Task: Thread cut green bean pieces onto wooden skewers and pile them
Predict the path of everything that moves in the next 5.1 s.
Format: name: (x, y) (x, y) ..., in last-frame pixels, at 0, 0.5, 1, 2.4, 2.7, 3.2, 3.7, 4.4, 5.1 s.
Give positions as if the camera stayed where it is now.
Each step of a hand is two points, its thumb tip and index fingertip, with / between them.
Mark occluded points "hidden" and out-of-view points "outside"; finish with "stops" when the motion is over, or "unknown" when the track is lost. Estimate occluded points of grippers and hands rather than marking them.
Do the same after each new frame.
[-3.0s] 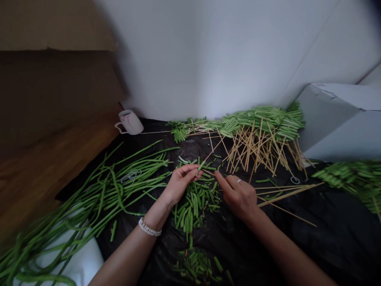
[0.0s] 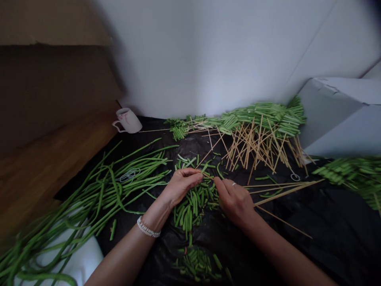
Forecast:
cut green bean piece: (204, 169) (210, 175) (211, 175) (215, 171) (215, 171) (215, 171) (215, 171) (214, 174) (214, 175)
cut green bean piece: hidden hidden hidden (197, 162) (198, 163) (199, 163) (198, 162) (200, 165) (202, 168)
left hand: (204, 176)/(202, 174) (210, 182)/(209, 180) (211, 183)/(210, 180) (196, 168)/(195, 163) (198, 170)/(197, 164) (196, 168)/(197, 165) (196, 168)/(196, 164) (198, 171)/(197, 167) (202, 175)/(201, 172)

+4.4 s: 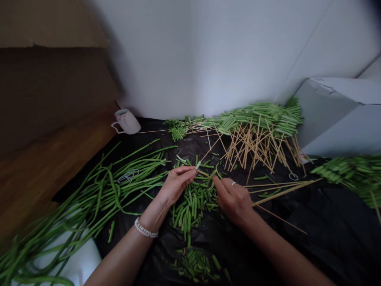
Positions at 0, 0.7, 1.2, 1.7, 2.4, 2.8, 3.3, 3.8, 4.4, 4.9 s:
cut green bean piece: (198, 165) (200, 169) (206, 174) (211, 170) (211, 170) (210, 172) stops
left hand: (196, 172)/(196, 168) (200, 175)/(199, 173) (206, 181)/(205, 179) (200, 179)/(206, 171) (196, 174)/(198, 171) (193, 168)/(197, 164) stops

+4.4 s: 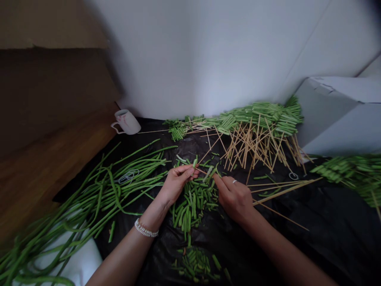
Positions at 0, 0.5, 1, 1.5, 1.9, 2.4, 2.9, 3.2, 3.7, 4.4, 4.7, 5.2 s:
cut green bean piece: (194, 167) (195, 168) (204, 175) (208, 171) (207, 172) (206, 172) stops
left hand: (196, 170)/(198, 166) (194, 169)/(196, 166) (201, 176)/(200, 174) (191, 170)/(193, 169) (189, 178)/(191, 178) (191, 168)/(190, 167) (193, 170)/(194, 169) (194, 171)/(193, 168) (194, 171)/(193, 167) (193, 171)/(192, 168) stops

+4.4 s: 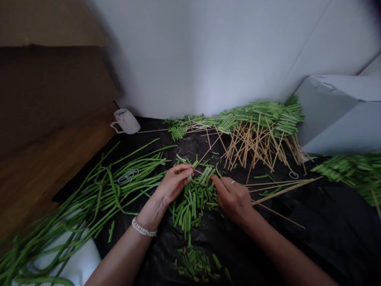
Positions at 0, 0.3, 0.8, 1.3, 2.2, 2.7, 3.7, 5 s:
cut green bean piece: (194, 166) (195, 166) (195, 166) (202, 175) (206, 170) (205, 171) (205, 172) (203, 175)
left hand: (193, 170)/(192, 167) (194, 172)/(193, 168) (195, 172)/(193, 170) (202, 178)/(200, 176) (185, 170)/(186, 171) (192, 170)/(192, 166) (195, 169)/(194, 167) (195, 173)/(195, 170)

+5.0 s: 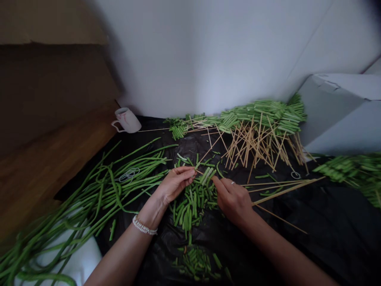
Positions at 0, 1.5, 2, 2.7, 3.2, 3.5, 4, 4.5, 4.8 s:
cut green bean piece: (196, 167) (200, 171) (201, 173) stops
cut green bean piece: hidden hidden hidden (182, 169) (190, 167) (192, 168) (193, 168) (196, 168) (196, 168)
left hand: (196, 172)/(196, 170) (199, 175)/(198, 173) (197, 171)/(197, 170) (181, 170)/(182, 172) (191, 168)/(191, 164) (194, 170)/(194, 167) (194, 170)/(193, 167) (196, 173)/(196, 169) (196, 172)/(195, 169)

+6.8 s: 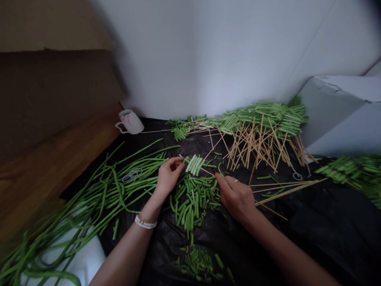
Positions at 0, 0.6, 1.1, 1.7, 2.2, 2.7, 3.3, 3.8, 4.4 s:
cut green bean piece: hidden hidden hidden hidden hidden hidden (180, 167) (184, 162) (185, 159)
left hand: (185, 165)/(185, 161) (188, 164)/(187, 158) (185, 161)/(185, 160) (186, 164)/(185, 162) (185, 162)/(185, 163) (180, 168)/(175, 171) (181, 170)/(181, 170) (185, 166)/(186, 163) (185, 164)/(184, 160)

